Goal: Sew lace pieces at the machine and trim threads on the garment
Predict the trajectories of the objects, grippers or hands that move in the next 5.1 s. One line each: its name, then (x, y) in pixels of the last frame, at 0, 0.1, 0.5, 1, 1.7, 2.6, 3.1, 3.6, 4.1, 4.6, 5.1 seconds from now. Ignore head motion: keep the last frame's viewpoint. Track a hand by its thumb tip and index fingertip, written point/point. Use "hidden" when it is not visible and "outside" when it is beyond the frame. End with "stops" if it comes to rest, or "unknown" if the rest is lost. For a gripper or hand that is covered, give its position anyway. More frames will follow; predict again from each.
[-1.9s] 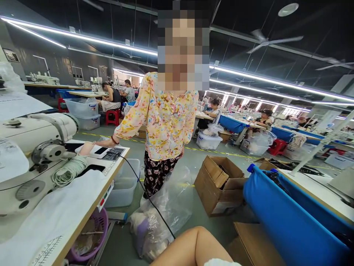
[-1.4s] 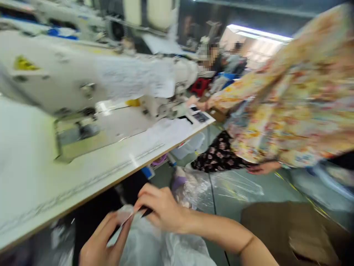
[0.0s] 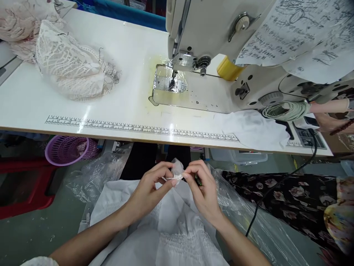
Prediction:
small white lace piece: (176, 171) (173, 175) (174, 179) (171, 173) (170, 179) (165, 174) (161, 178) (160, 184) (167, 181) (166, 181) (169, 180)
green and black thread snips: (197, 180) (192, 191) (194, 185) (202, 181) (189, 201) (181, 171) (187, 186) (187, 194) (181, 208) (182, 206) (192, 197)
left hand: (176, 179)/(172, 187) (175, 178)/(172, 184) (178, 183)/(173, 191) (172, 177)/(172, 182) (173, 182)/(169, 191) (162, 181)/(161, 186) (152, 182)/(158, 189) (155, 187)/(160, 199) (159, 186)/(164, 198) (160, 186)/(165, 198) (164, 187)/(169, 199)
right hand: (185, 177)/(182, 182) (184, 177)/(180, 183) (185, 176)/(182, 181) (189, 171)/(185, 171) (181, 180)/(176, 183) (170, 178)/(162, 164) (171, 181)/(167, 190) (171, 185)/(162, 188) (176, 189)/(166, 192) (175, 189)/(166, 188) (180, 183)/(174, 183)

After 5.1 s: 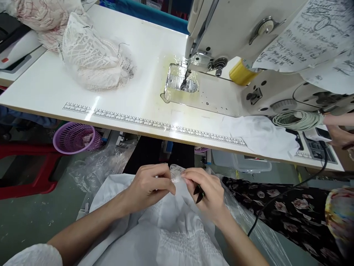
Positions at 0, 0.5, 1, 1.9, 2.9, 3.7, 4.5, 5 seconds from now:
small white lace piece: (176, 174) (177, 173) (179, 178) (172, 183) (169, 193) (174, 189) (172, 186) (178, 182)
green and black thread snips: (199, 193) (194, 192) (200, 187) (192, 188) (189, 197) (197, 183) (194, 188) (199, 179)
left hand: (171, 181)/(175, 193) (172, 179)/(176, 193) (173, 185)/(178, 197) (165, 179)/(175, 183) (169, 185)/(175, 190) (179, 182)/(176, 180) (176, 171)/(179, 180) (180, 182)/(180, 187)
right hand: (187, 179)/(182, 178) (186, 180)/(181, 179) (182, 182)/(180, 185) (184, 179)/(183, 183) (181, 185)/(180, 192) (180, 179)/(180, 175) (181, 180)/(179, 175) (184, 173)/(183, 179)

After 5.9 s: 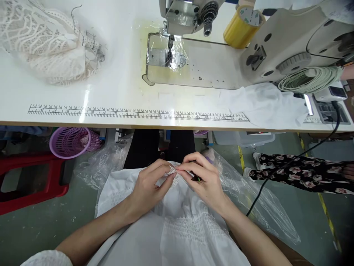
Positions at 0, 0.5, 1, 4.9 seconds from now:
small white lace piece: (173, 172) (173, 170) (168, 165) hidden
left hand: (172, 173)/(177, 175) (169, 172)/(172, 179) (166, 169)/(168, 175) unknown

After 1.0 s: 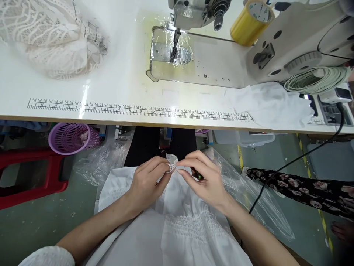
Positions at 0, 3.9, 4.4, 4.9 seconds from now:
small white lace piece: (172, 164) hidden hidden (208, 173)
green and black thread snips: (197, 174) hidden hidden (237, 177)

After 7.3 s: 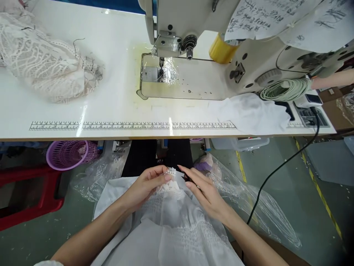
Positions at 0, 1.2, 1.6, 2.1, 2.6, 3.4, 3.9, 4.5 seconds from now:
small white lace piece: (170, 185) (171, 186) (174, 187) (175, 185) (165, 177) (168, 181) (171, 168) (168, 175)
green and black thread snips: (187, 177) (185, 178) (182, 177) (192, 170) (183, 172) (186, 171) (193, 183) (190, 182)
left hand: (173, 175)/(170, 181) (172, 175)/(170, 182) (175, 179)/(170, 186) (176, 182)/(175, 190) (163, 179)/(163, 184) (163, 167)/(164, 177) (165, 173)/(167, 178) (165, 179)/(166, 186)
right hand: (187, 182)/(178, 165) (187, 181)/(178, 163) (186, 182)/(175, 166) (184, 173)/(178, 156) (167, 181)/(176, 178) (170, 178)/(178, 181) (181, 179)/(177, 185) (171, 181)/(168, 184)

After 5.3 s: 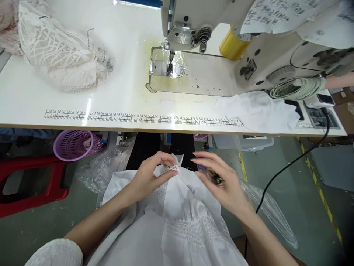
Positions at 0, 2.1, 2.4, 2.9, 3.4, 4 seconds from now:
green and black thread snips: (216, 177) hidden (216, 100) (207, 91) hidden hidden

